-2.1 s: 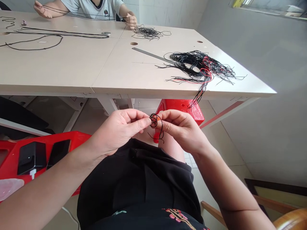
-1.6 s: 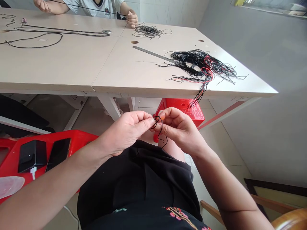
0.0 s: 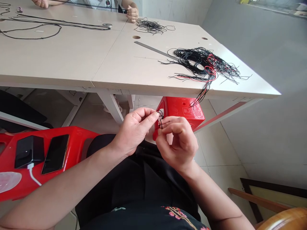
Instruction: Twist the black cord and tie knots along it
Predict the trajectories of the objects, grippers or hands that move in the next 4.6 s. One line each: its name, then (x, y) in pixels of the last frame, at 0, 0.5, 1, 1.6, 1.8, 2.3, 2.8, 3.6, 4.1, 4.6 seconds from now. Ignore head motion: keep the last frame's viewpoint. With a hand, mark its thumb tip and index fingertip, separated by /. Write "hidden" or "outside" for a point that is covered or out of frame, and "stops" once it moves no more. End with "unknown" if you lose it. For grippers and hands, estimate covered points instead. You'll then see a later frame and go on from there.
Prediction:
short black cord: (160, 118) (157, 117) (158, 118) (164, 122) (163, 122) (161, 120) (159, 121) (158, 129) (159, 133) (156, 120)
left hand: (163, 112)/(159, 117) (159, 110)/(156, 115) (160, 110)/(156, 115) (171, 121)/(165, 121) (171, 124)/(165, 121) (162, 121)/(159, 124) (156, 123)/(154, 127) (157, 132)/(155, 137) (159, 137)/(158, 141) (157, 122)/(156, 125)
right hand: (161, 132)/(161, 134) (157, 134)/(159, 134) (163, 133)/(159, 132) (167, 118)/(167, 123) (167, 119)/(167, 124) (176, 110)/(176, 109) (171, 122)/(169, 125) (170, 123)/(159, 118) (161, 122)/(158, 129) (150, 130)/(158, 121)

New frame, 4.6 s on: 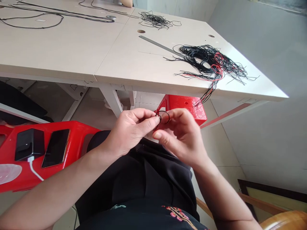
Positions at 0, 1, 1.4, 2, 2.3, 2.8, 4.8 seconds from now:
short black cord: (161, 118) (158, 119) (160, 123) (161, 119) (161, 119) (160, 119) (163, 126)
left hand: (162, 119)/(161, 123) (156, 114)/(156, 116) (158, 115)/(158, 120) (161, 117)/(158, 119) (160, 117)/(159, 122) (161, 114)/(160, 119) (165, 128)/(164, 126)
right hand: (154, 128)/(163, 118) (161, 128)/(160, 133) (161, 127)/(164, 125) (161, 124)/(161, 126) (163, 122)/(161, 124) (161, 125)/(158, 122) (166, 115)/(165, 124)

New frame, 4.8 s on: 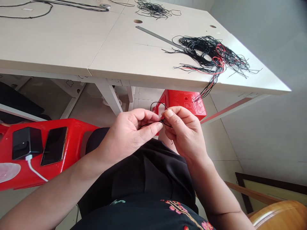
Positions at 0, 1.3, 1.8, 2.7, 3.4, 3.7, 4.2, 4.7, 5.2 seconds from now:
short black cord: (162, 122) (157, 117) (159, 119) (157, 120) (157, 123) (158, 123) (159, 123) (161, 124) (158, 123)
left hand: (164, 124)/(162, 122) (157, 119)/(156, 121) (160, 120)/(160, 118) (160, 122)/(158, 123) (157, 124)/(157, 125) (158, 125)/(157, 126) (158, 124)/(160, 124) (157, 126)/(160, 126) (155, 123)/(156, 120)
right hand: (165, 110)/(164, 120) (161, 120)/(159, 116) (161, 119)/(161, 125) (159, 127)/(156, 120) (157, 126)/(159, 130) (163, 125)/(157, 119) (161, 123)/(161, 125) (162, 121)/(160, 126) (161, 127)/(161, 124)

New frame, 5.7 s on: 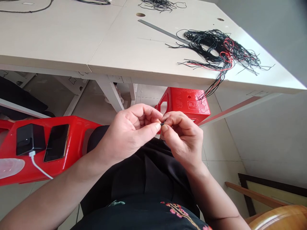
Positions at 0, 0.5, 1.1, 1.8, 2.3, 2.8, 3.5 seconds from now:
left hand: (162, 126)/(161, 121) (161, 129)/(158, 127) (156, 127)/(154, 131) (160, 125)/(157, 129) (161, 124)/(160, 122) (157, 122)/(158, 115) (155, 130)/(159, 123)

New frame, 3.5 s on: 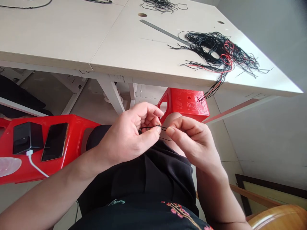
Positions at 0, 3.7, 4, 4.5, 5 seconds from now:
left hand: (157, 130)/(162, 123) (163, 122)/(162, 125) (162, 124)/(162, 126) (166, 125)/(166, 125) (164, 133)/(164, 133)

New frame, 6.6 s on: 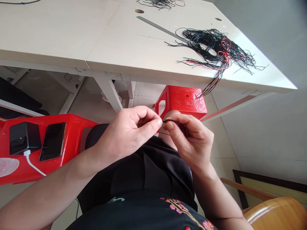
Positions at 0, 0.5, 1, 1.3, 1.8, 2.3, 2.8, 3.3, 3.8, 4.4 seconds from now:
short black cord: (164, 121) (164, 124) (163, 125) (164, 126) (163, 126) (164, 125) (163, 124) (160, 128) (160, 124) (162, 125)
left hand: (162, 121)/(160, 127) (161, 122)/(159, 131) (158, 126)/(159, 134) (158, 128)/(160, 134) (159, 127)/(159, 136) (161, 125)/(160, 132) (161, 129)/(165, 123) (155, 131)/(156, 134) (154, 127)/(156, 121) (160, 128)/(157, 121)
right hand: (167, 125)/(166, 123) (175, 124)/(174, 123) (168, 124)/(166, 132) (169, 124)/(168, 133) (169, 124)/(167, 134) (173, 126)/(167, 123) (166, 128)/(170, 116) (163, 130)/(177, 123) (167, 126)/(168, 124) (167, 127)/(162, 126)

